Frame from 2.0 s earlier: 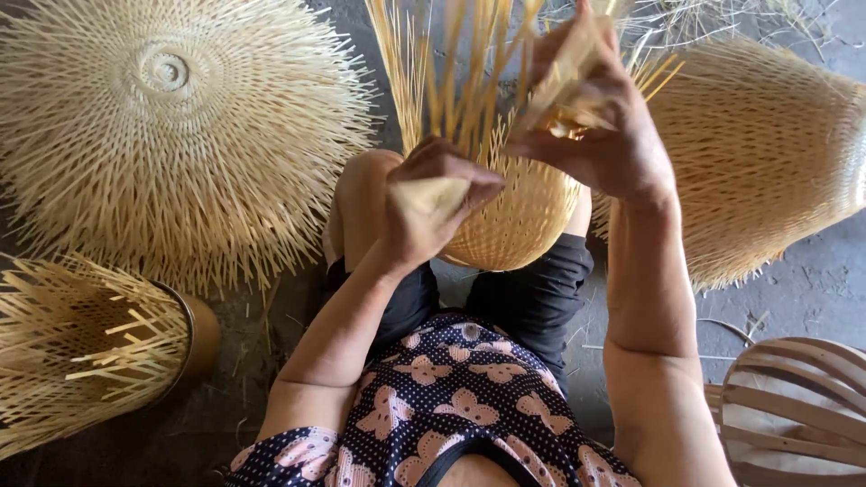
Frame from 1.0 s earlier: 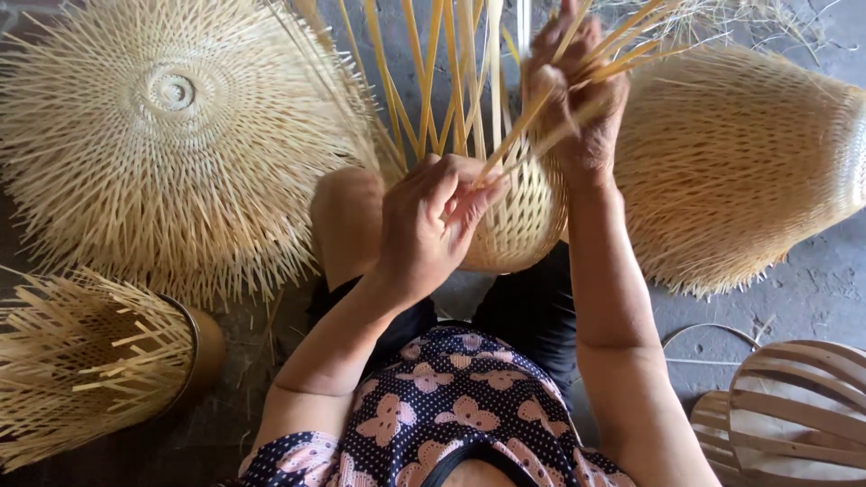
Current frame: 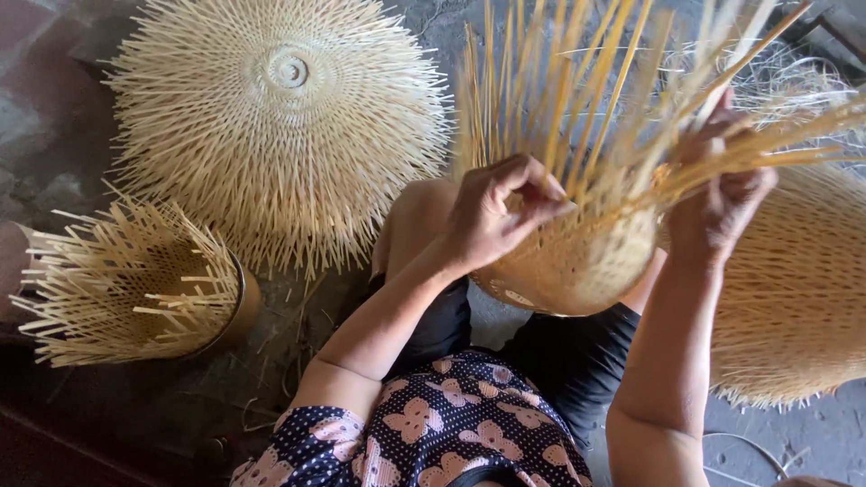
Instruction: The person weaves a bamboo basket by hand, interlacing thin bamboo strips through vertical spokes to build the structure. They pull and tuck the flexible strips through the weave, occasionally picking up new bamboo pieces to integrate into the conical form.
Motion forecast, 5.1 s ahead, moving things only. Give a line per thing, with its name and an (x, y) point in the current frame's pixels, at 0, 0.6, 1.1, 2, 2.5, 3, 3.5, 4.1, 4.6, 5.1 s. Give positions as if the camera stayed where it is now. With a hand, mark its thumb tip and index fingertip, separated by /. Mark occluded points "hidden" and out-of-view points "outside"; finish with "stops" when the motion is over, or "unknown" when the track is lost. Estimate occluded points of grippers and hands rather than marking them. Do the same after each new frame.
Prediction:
partly woven bamboo basket with long spokes: (568, 243) (580, 245) (598, 253) (601, 252) (606, 245) (593, 247) (592, 254) (600, 253) stops
left hand: (570, 206)/(554, 201) (587, 229)/(583, 193) (584, 222)/(573, 199) (600, 232)/(602, 213) (586, 228)/(602, 225) (582, 229)/(599, 229) (587, 237)/(589, 234) (599, 243)/(598, 219) (588, 237)/(586, 213) (572, 242)/(581, 217)
right hand: (703, 128)/(690, 140) (673, 122)/(666, 133) (701, 130)/(683, 129) (672, 139)/(679, 145) (643, 157)/(672, 148) (624, 208)/(634, 181) (621, 208)/(640, 184) (671, 156)/(690, 157) (641, 165)/(668, 157) (648, 173)/(676, 163)

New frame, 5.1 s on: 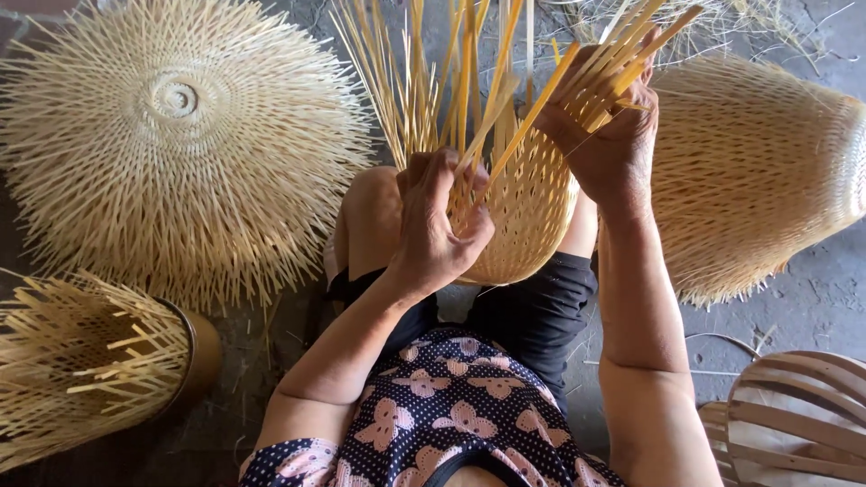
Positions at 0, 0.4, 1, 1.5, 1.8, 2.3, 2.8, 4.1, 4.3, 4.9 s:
partly woven bamboo basket with long spokes: (510, 210) (508, 210) (506, 209) (501, 206) (502, 207) (500, 213) (501, 215) (491, 214) (496, 210) (501, 219)
left hand: (481, 209)/(478, 183) (489, 212)/(483, 179) (489, 209)/(482, 198) (489, 203)/(488, 207) (497, 208)/(492, 210) (495, 200)/(483, 187) (491, 199)/(485, 174) (481, 195)/(466, 187) (481, 197)/(470, 190) (517, 197)/(510, 183)
right hand: (537, 116)/(558, 99) (532, 116)/(558, 100) (528, 120)/(533, 96) (494, 159)/(514, 120) (483, 149)/(526, 109) (534, 185)/(551, 162) (526, 98)/(562, 66) (508, 185)/(515, 165) (512, 121)/(534, 97) (547, 94)/(556, 82)

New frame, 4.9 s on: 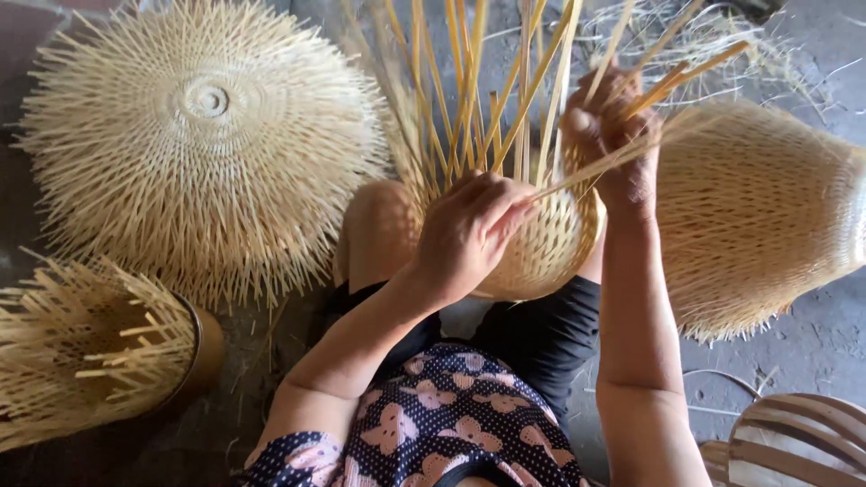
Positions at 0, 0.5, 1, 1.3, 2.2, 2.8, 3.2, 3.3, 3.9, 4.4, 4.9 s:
left hand: (538, 207)/(533, 193) (522, 215)/(524, 210) (522, 217)/(528, 211) (527, 219)/(532, 214) (497, 191)/(490, 171) (495, 181)/(481, 154) (509, 202)/(486, 178) (513, 204)/(494, 179) (508, 214)/(508, 212) (506, 210)/(508, 210) (509, 208)/(498, 193)
right hand: (572, 113)/(580, 103) (532, 161)/(567, 116) (517, 170)/(565, 144) (514, 170)/(564, 146) (579, 122)/(589, 113) (573, 113)/(578, 103) (561, 126)/(567, 122) (559, 124)/(562, 117) (531, 174)/(560, 134) (520, 192)/(543, 160) (542, 158)/(571, 141)

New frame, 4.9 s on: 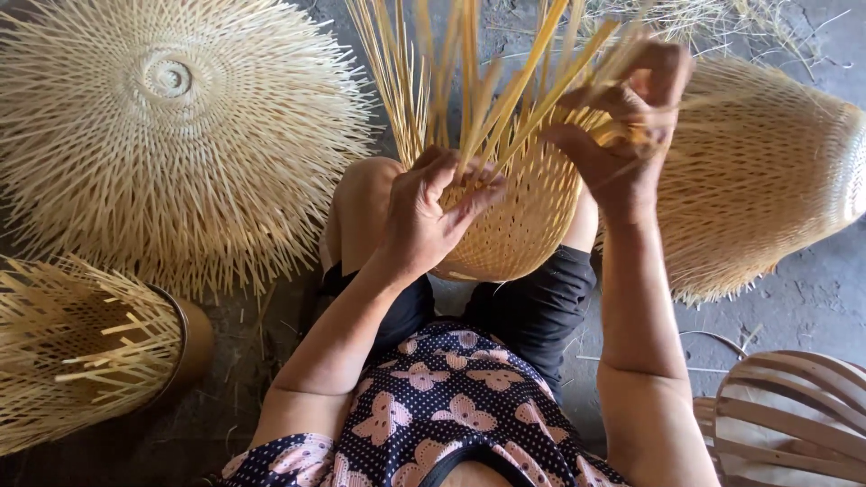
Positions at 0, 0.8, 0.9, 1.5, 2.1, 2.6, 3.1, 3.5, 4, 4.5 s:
left hand: (498, 190)/(486, 174) (501, 202)/(500, 194) (499, 199)/(501, 192) (490, 190)/(496, 196) (500, 188)/(484, 179) (506, 188)/(491, 178) (492, 203)/(493, 198) (490, 201)/(488, 206) (497, 197)/(479, 184) (499, 189)/(501, 168)
right hand: (532, 135)/(562, 115) (544, 140)/(542, 72) (534, 133)/(541, 87) (511, 156)/(534, 129) (540, 134)/(560, 106) (560, 87)/(570, 73) (511, 134)/(533, 113) (511, 168)/(518, 126) (534, 200)/(540, 177) (555, 103)/(572, 93)

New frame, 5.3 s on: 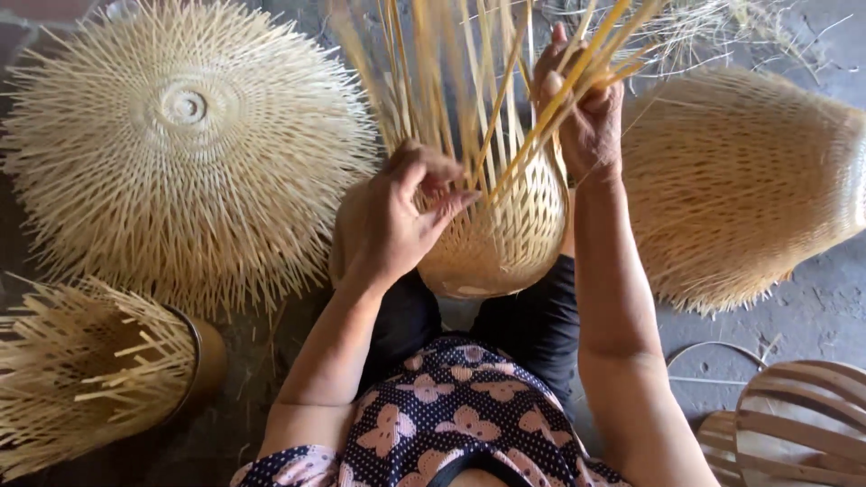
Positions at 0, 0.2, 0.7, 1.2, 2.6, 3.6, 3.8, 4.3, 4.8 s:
partly woven bamboo basket with long spokes: (495, 221) (499, 212) (505, 213) (505, 213) (504, 210) (513, 214) (511, 215) (514, 218) (507, 216)
left hand: (472, 184)/(453, 164) (475, 186)/(457, 167) (495, 208)/(476, 159) (498, 205)/(489, 205) (494, 199)/(485, 191) (497, 212)/(467, 173) (497, 210)/(464, 176) (504, 217)/(499, 202) (504, 213)/(496, 207)
right hand: (553, 73)/(554, 55) (576, 49)/(573, 38) (545, 72)/(549, 65) (533, 107)/(548, 77) (500, 274)/(530, 218) (574, 167)/(601, 123) (568, 183)/(597, 129) (560, 123)/(571, 100) (517, 150)/(538, 121)

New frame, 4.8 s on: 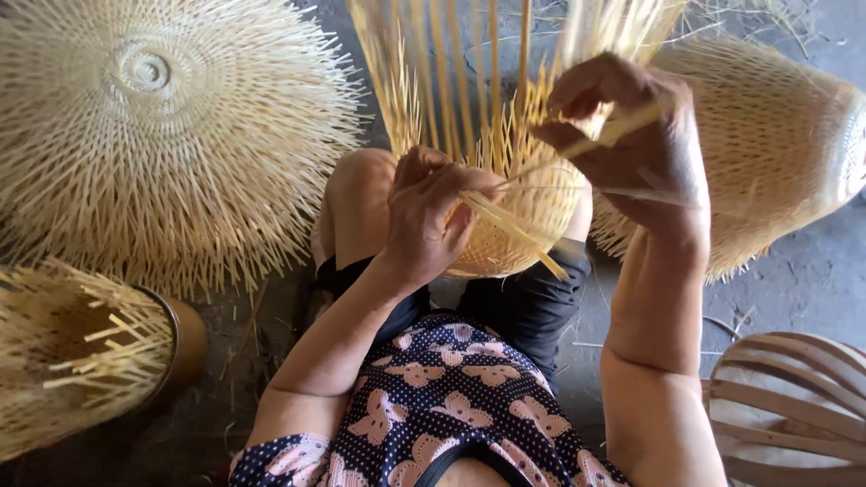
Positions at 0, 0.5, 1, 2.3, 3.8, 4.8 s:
partly woven bamboo basket with long spokes: (507, 199) (500, 194) (504, 195) (492, 198) (521, 179) (505, 186)
left hand: (503, 195)/(495, 189) (495, 187)/(482, 172) (502, 186)/(489, 171) (492, 174)/(476, 163) (516, 147)/(489, 122) (515, 154)/(497, 123)
right hand: (519, 127)/(542, 94) (526, 139)/(547, 122) (546, 107)/(574, 72) (511, 126)/(528, 82) (553, 52)/(584, 37) (552, 89)/(562, 75)

